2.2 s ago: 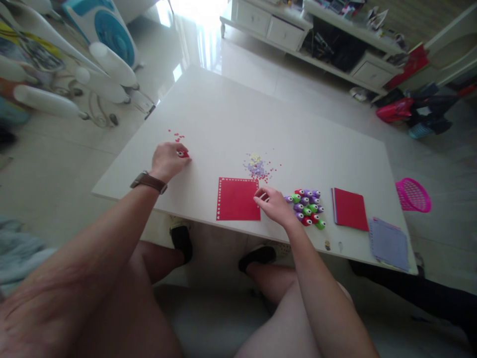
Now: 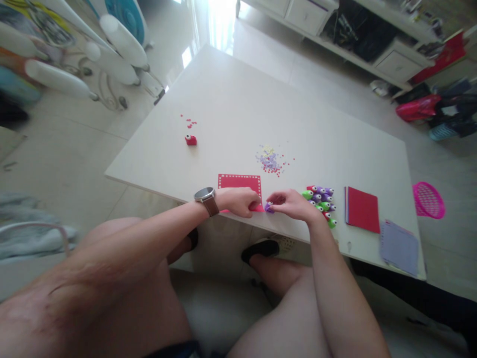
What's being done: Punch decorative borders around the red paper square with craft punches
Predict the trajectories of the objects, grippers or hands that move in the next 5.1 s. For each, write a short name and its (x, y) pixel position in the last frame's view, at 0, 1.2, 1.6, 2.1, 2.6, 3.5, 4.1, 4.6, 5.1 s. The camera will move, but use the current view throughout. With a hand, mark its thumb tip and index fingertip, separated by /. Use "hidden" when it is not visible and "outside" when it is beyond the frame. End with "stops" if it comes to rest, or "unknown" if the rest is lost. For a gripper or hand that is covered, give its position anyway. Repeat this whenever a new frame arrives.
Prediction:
left hand: (247, 213)/(249, 213) (246, 213)/(249, 213) (246, 215)/(248, 213) (250, 213)/(249, 212) (250, 209)/(248, 204) (251, 211)/(248, 204) (266, 206)/(249, 204) (267, 207)/(251, 204) (257, 194)/(252, 201)
right hand: (269, 208)/(265, 206) (267, 207)/(263, 206) (266, 209)/(264, 208) (264, 212)/(261, 207) (263, 210)/(265, 209) (259, 208)/(261, 207) (260, 209)/(265, 203) (260, 209)/(265, 202) (270, 208)/(272, 200)

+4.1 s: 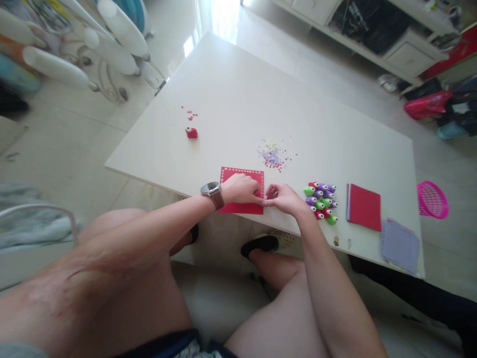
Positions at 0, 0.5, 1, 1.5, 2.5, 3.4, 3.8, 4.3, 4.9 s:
purple craft punch: (265, 202) (264, 202) (271, 200) (281, 194) hidden hidden hidden hidden hidden
left hand: (267, 202)/(250, 199) (268, 202)/(252, 199) (258, 190)/(253, 196) (253, 192)/(251, 197) (253, 193)/(251, 197) (253, 194)/(251, 197) (253, 194)/(251, 197) (253, 194)/(252, 197) (262, 190)/(264, 190)
right hand: (261, 205)/(266, 198) (261, 204)/(266, 197) (271, 203)/(273, 195) (285, 198)/(278, 195) (271, 196)/(268, 201) (277, 196)/(273, 199) (273, 197)/(269, 201) (273, 198)/(270, 202) (273, 193)/(274, 192)

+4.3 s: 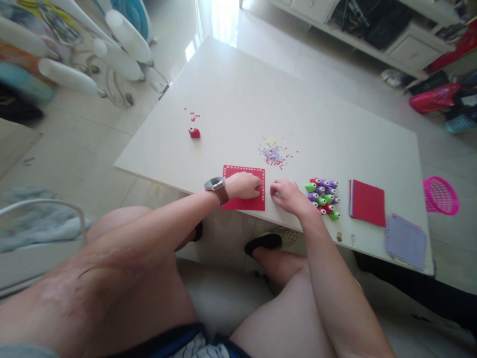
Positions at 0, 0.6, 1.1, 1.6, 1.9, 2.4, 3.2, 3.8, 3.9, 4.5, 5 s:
tiny red paper cutout: (273, 194) (274, 188) (272, 182) (269, 171) hidden hidden hidden hidden hidden hidden hidden
left hand: (255, 191)/(254, 194) (264, 187)/(265, 187) (270, 184)/(271, 187) (267, 172)/(267, 175) (253, 161)/(256, 163) (264, 152)/(268, 150) (269, 135)/(270, 138) (236, 140)/(238, 140) (241, 137)/(243, 136) (243, 150)/(246, 148) (243, 153)/(244, 151)
right hand: (275, 195)/(272, 199) (275, 189)/(275, 188) (274, 181)/(277, 180) (272, 177)/(277, 177) (274, 179)/(276, 179) (277, 178)/(276, 181) (283, 181)/(281, 184) (292, 184)/(287, 180) (289, 186)/(285, 182) (288, 190)/(284, 186) (287, 190)/(285, 186)

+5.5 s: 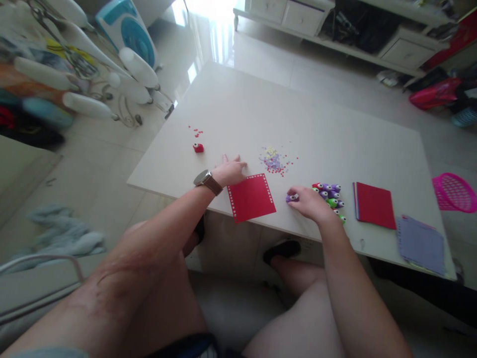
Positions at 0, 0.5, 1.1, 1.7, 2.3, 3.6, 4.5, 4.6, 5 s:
purple craft punch: (291, 198) (289, 199) (288, 199) (288, 199) (286, 201) (281, 208) stops
left hand: (245, 178)/(247, 166) (244, 180)/(247, 164) (243, 174)/(245, 165) (252, 173)/(256, 171) (266, 222)/(263, 212) (260, 215)/(262, 215) (261, 214)/(262, 215) (261, 214)/(262, 215) (267, 217)/(264, 213)
right hand: (291, 202)/(287, 197) (291, 202)/(284, 198) (291, 201)/(283, 199) (290, 201)/(283, 199) (290, 203)/(282, 200) (284, 210)/(279, 208) (282, 210)/(275, 207) (282, 210)/(274, 207) (282, 214)/(278, 211)

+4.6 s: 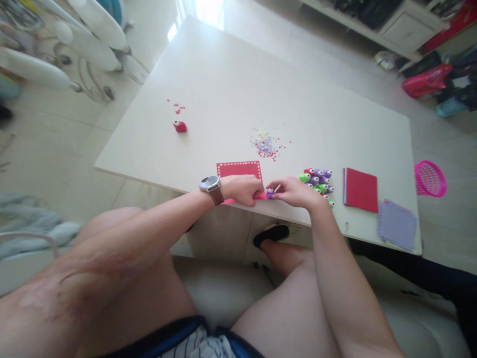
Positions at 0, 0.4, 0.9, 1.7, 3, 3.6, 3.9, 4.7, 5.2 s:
purple craft punch: (270, 195) (269, 196) (269, 196) (267, 193) (272, 189) (281, 189) stops
left hand: (251, 201)/(252, 201) (257, 203)/(254, 199) (255, 199)/(250, 192) (255, 199)/(252, 193) (260, 183)/(252, 189) (256, 185)/(250, 190) (254, 185)/(250, 189) (253, 184)/(249, 188) (251, 183)/(249, 187)
right hand: (273, 196)/(265, 193) (272, 200)/(268, 198) (270, 194)/(271, 193) (266, 194)/(267, 193) (271, 190)/(274, 187) (283, 191)/(276, 189) (279, 193)/(268, 192) (282, 190)/(280, 185) (284, 192)/(279, 188)

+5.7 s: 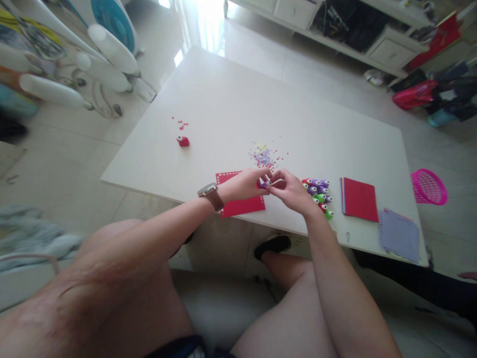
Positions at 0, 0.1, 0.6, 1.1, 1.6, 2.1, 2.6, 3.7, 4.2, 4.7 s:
purple craft punch: (265, 185) (264, 182) (208, 153) (194, 149) (177, 145) stops
green craft punch: (306, 186) (306, 186) (306, 186) (306, 186) (295, 186) (285, 185) (279, 189) (265, 204) stops
left hand: (270, 192)/(272, 185) (269, 188)/(270, 182) (210, 160)/(211, 157) (209, 158)/(207, 154) (242, 183)/(244, 183) (255, 215)/(252, 208) (245, 215)/(248, 211) (244, 211)/(247, 212) (245, 212)/(248, 212) (246, 215)/(247, 211)
right hand: (264, 187)/(272, 183) (264, 183)/(272, 181) (270, 187)/(269, 186) (267, 191)/(266, 190) (297, 184)/(296, 181) (286, 190)/(282, 185) (283, 192)/(278, 189) (269, 206)/(264, 200) (268, 208)/(263, 203) (270, 211)/(261, 205)

